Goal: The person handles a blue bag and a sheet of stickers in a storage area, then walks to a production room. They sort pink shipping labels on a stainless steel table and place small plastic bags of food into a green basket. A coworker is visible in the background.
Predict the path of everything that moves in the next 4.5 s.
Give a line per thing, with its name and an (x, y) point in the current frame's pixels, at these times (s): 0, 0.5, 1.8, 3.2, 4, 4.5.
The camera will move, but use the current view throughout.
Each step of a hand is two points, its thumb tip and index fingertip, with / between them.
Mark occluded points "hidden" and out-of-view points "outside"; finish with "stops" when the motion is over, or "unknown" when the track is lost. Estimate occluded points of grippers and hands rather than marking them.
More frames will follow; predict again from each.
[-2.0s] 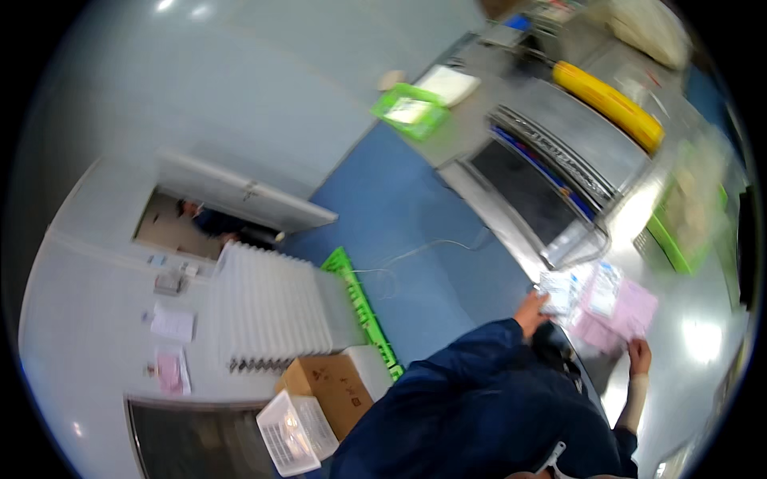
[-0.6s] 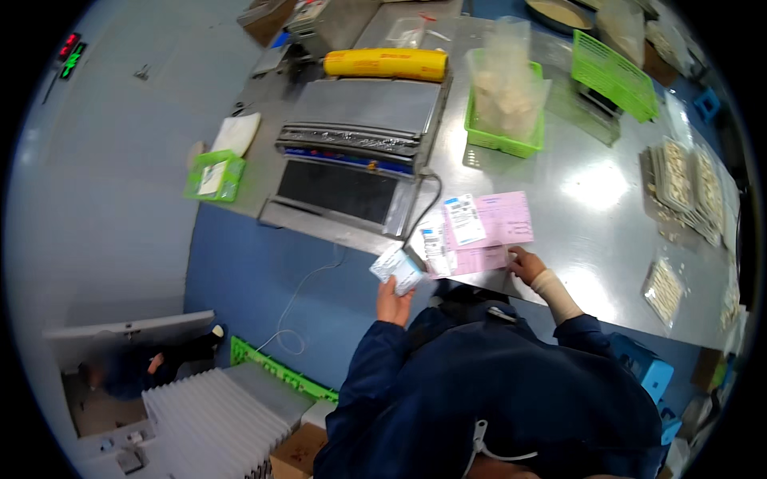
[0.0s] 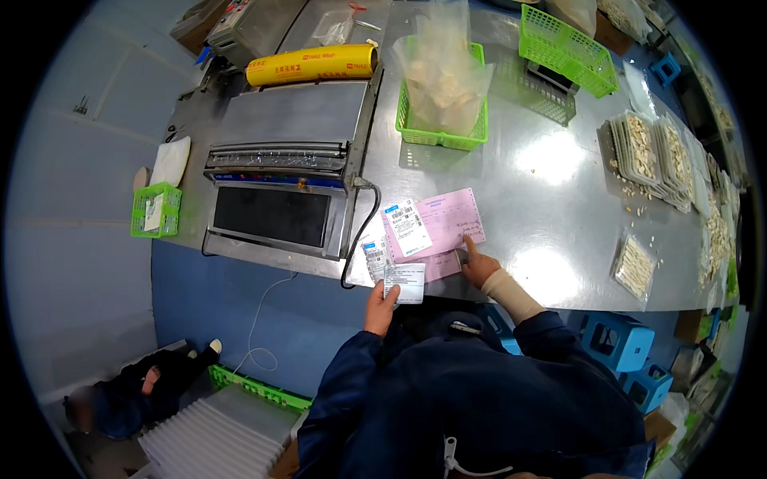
stack of white printed labels: (405, 284) (438, 285) (431, 282) (464, 285) (455, 299) (454, 295)
left hand: (396, 288)/(397, 280) (432, 288)/(431, 272) (422, 285)/(420, 265) (457, 285)/(455, 277) (451, 303)/(449, 295) (446, 303)/(446, 290)
right hand: (466, 267)/(469, 236) (451, 268)/(452, 239) (625, 122)/(645, 115) (485, 256)/(482, 230) (465, 258)/(452, 243) (465, 265)/(451, 248)

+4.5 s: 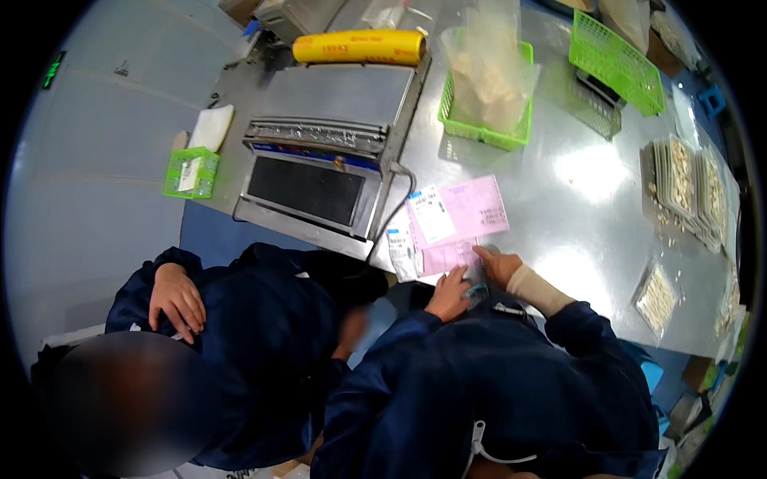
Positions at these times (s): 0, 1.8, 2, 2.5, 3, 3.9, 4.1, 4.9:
stack of white printed labels: (476, 293) (474, 290) (473, 291) (469, 286) (477, 268) (468, 270) (467, 273) (484, 240)
left hand: (467, 300)/(469, 287) (469, 299)/(474, 283) (463, 297)/(469, 280) (459, 296)/(464, 280) (465, 275)/(462, 252) (459, 272)/(459, 259) (455, 275)/(455, 262) (414, 132)/(410, 119)
right hand: (491, 266)/(480, 247) (484, 278)/(475, 251) (496, 258)/(485, 232) (629, 131)/(642, 107) (518, 209)/(512, 182) (484, 264)/(479, 255) (482, 269)/(478, 257) (502, 226)/(499, 214)

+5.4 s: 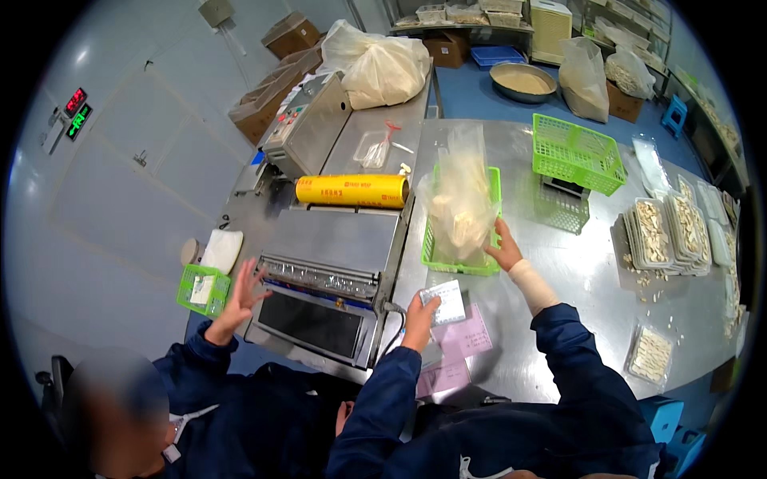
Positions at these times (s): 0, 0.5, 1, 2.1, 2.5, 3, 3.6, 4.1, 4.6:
stack of white printed labels: (443, 303) (449, 274) (450, 268) (476, 269) (456, 279) (455, 282) (455, 288) (445, 294) (445, 335)
left hand: (435, 299)/(435, 292) (442, 273)/(441, 267) (447, 267)/(446, 260) (464, 271)/(463, 262) (452, 279)/(452, 271) (450, 281)/(449, 274) (449, 288)/(449, 283) (438, 293)/(433, 282) (432, 333)/(437, 326)
right hand: (485, 248)/(495, 221) (478, 249)/(468, 242) (470, 204)/(469, 198) (499, 175)/(495, 168) (474, 182)/(472, 178) (490, 213)/(486, 209) (477, 175)/(476, 169) (484, 194)/(481, 190) (507, 224)/(510, 213)

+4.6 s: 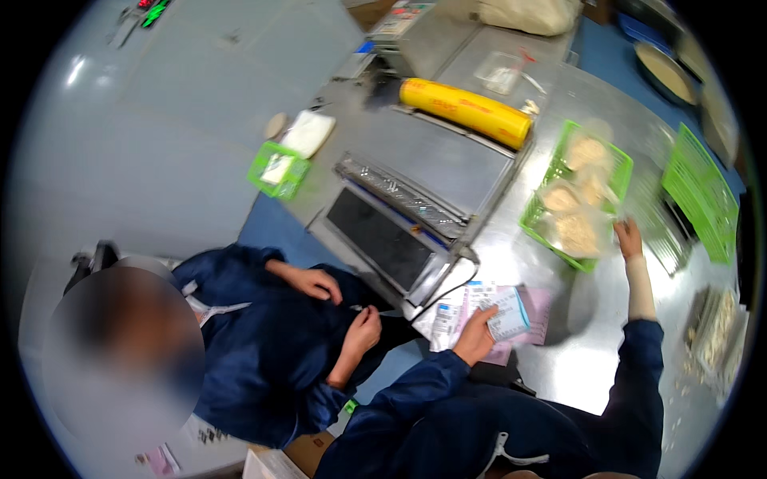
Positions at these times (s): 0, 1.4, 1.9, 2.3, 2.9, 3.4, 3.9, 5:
stack of white printed labels: (506, 315) (405, 366) (389, 371) (376, 374) hidden hidden hidden (454, 406)
green basket with small bags of food: (576, 196) (347, 155) (287, 164) (300, 147) (316, 152) (320, 171) (283, 190) (325, 198)
left hand: (494, 307)/(503, 301) (397, 364)/(398, 348) (394, 356)/(397, 345) (403, 327)/(406, 314) (364, 312)/(358, 292) (147, 255)/(124, 251) (301, 322)/(291, 308) (448, 404)/(454, 400)
right hand: (615, 224)/(622, 213) (397, 159)/(393, 150) (317, 190)/(317, 186) (331, 162)/(338, 162) (320, 194)/(327, 190) (328, 201)/(335, 198) (323, 168)/(336, 147) (533, 357)/(549, 336)

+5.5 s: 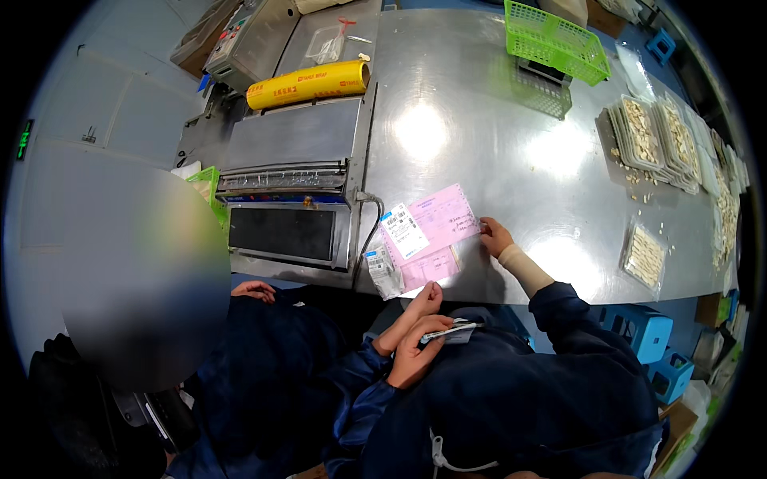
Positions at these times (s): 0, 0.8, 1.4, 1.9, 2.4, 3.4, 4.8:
stack of white printed labels: (442, 335) (452, 330) (452, 329) (447, 323) (445, 317) (431, 319) (304, 300)
right hand: (483, 235)/(480, 216) (478, 233)/(467, 218) (508, 153)/(517, 120) (590, 101)/(612, 86) (594, 98)/(610, 81) (350, 4)/outside (321, 290)/(307, 283)

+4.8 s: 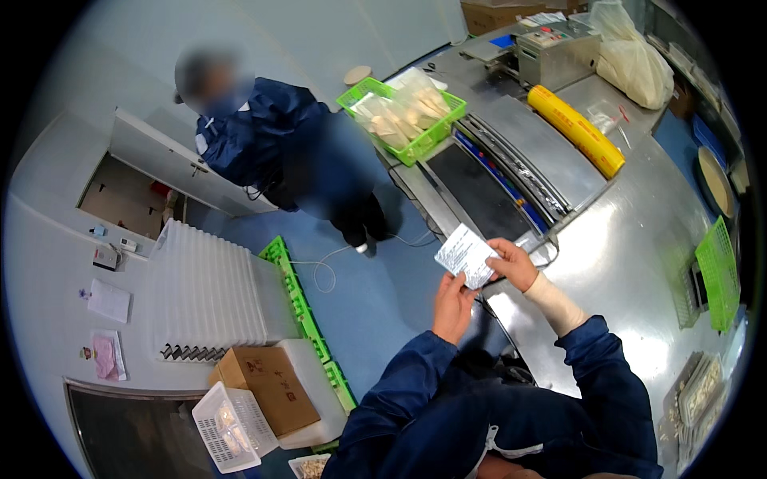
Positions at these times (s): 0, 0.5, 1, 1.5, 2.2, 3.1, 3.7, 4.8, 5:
stack of white printed labels: (467, 255) (318, 211) (293, 201) (313, 87) (319, 89) (344, 81) (362, 73) (357, 86) (358, 86)
left hand: (460, 274)/(461, 261) (318, 227)/(319, 223) (290, 213)/(293, 209) (288, 161)/(291, 157) (308, 110)/(314, 105) (335, 85)/(337, 84) (353, 78)/(357, 80) (354, 77)/(361, 77) (355, 78)/(361, 75)
right hand: (488, 262)/(481, 248) (356, 241)/(353, 230) (304, 206)/(303, 204) (320, 98)/(319, 94) (323, 94)/(323, 89) (342, 91)/(356, 84) (359, 83)/(366, 80) (350, 93)/(362, 90) (352, 93)/(363, 91)

